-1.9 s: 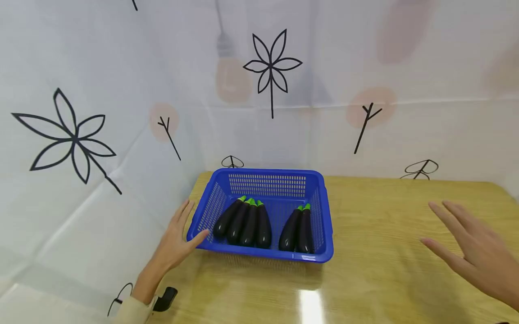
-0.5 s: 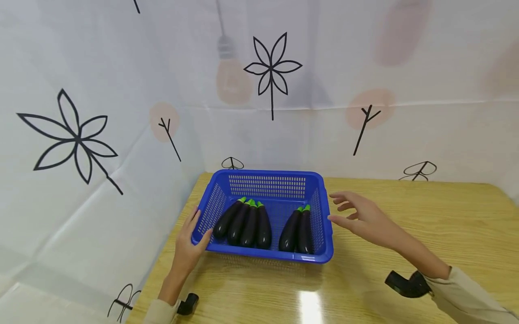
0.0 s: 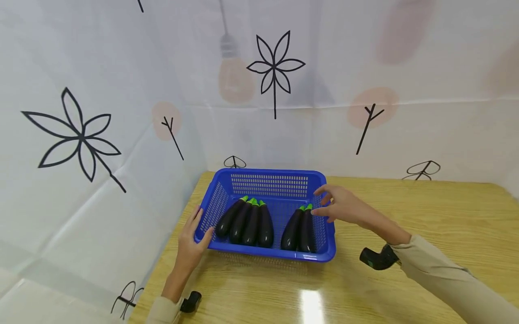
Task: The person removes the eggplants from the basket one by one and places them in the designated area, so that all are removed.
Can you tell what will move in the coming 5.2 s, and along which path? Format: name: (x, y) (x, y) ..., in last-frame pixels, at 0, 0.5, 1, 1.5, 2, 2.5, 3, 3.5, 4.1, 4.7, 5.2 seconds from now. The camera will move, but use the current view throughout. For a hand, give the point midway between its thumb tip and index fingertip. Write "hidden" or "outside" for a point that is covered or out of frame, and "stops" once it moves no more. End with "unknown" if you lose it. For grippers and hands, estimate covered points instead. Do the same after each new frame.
dark purple eggplant with green stem: (307, 232) (307, 232) (306, 234) (299, 232) (299, 224) (306, 214) (315, 205) (324, 201) (333, 198) (339, 197) (342, 197)
right hand: (320, 205) (308, 208) (307, 221) (302, 213) (300, 212) (306, 197) (319, 189) (328, 183) (338, 180) (344, 180) (348, 181)

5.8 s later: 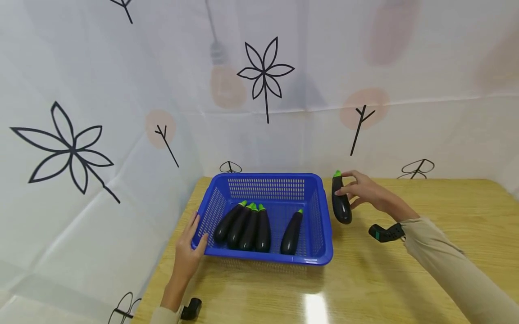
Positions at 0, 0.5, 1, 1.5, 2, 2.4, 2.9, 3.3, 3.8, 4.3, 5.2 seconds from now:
dark purple eggplant with green stem: (341, 199) (342, 201) (342, 205) (341, 206) (342, 207) stops
right hand: (347, 184) (348, 188) (346, 192) (346, 194) (346, 195) (348, 190) (346, 182) (338, 182) (331, 185) (322, 191) (305, 203)

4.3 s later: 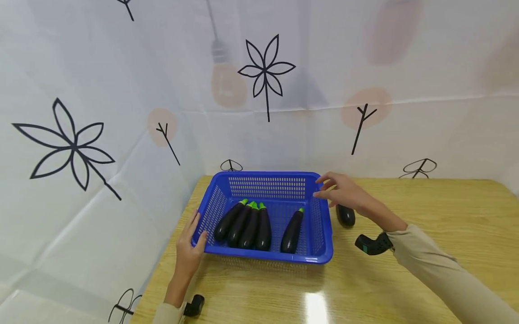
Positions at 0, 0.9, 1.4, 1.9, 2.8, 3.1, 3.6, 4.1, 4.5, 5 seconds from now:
dark purple eggplant with green stem: (292, 231) (292, 231) (292, 231) (292, 231) (286, 233) (288, 230) (288, 222) (295, 217) (304, 215) (314, 215)
right hand: (323, 190) (305, 202) (298, 207) (294, 214) (288, 216) (289, 216) (290, 206) (295, 200) (305, 197) (315, 195)

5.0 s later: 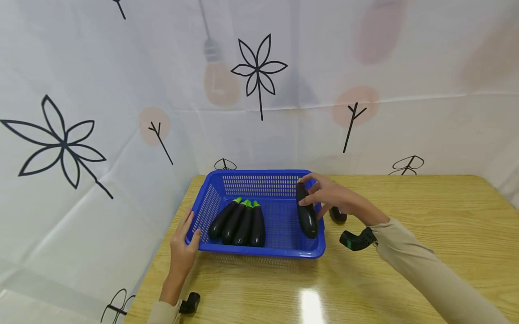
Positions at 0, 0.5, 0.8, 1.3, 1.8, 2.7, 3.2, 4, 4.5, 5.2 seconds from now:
dark purple eggplant with green stem: (307, 212) (315, 210) (321, 209) (329, 208) (340, 205) (355, 202) (359, 199) (359, 199) (362, 203) (364, 202)
right hand: (308, 192) (317, 191) (322, 190) (332, 189) (343, 187) (358, 185) (361, 185) (362, 185) stops

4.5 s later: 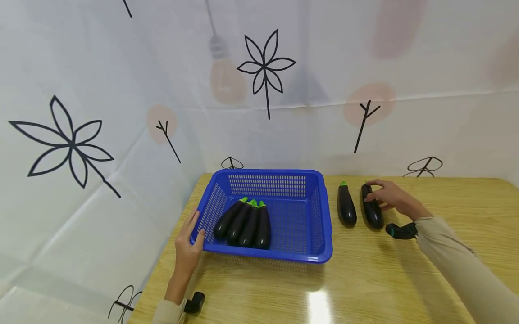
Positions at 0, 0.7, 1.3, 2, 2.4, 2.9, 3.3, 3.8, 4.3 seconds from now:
right hand: (374, 191) (375, 191) (376, 183) (355, 180) (343, 182) (327, 183) (311, 188) (293, 193) (282, 201)

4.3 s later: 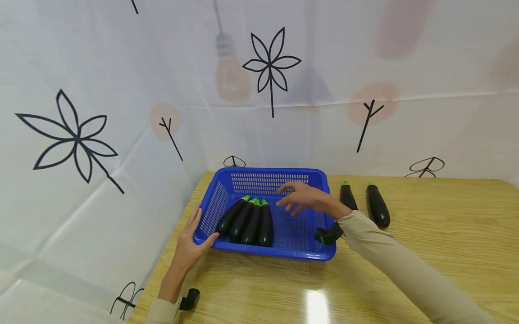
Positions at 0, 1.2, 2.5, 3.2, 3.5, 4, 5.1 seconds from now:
dark purple eggplant with green stem: (266, 224) (266, 226) (272, 216) (282, 214) (286, 215) (295, 214) (314, 211)
right hand: (285, 200) (270, 219) (277, 202) (286, 200) (290, 200) (300, 198) (318, 195)

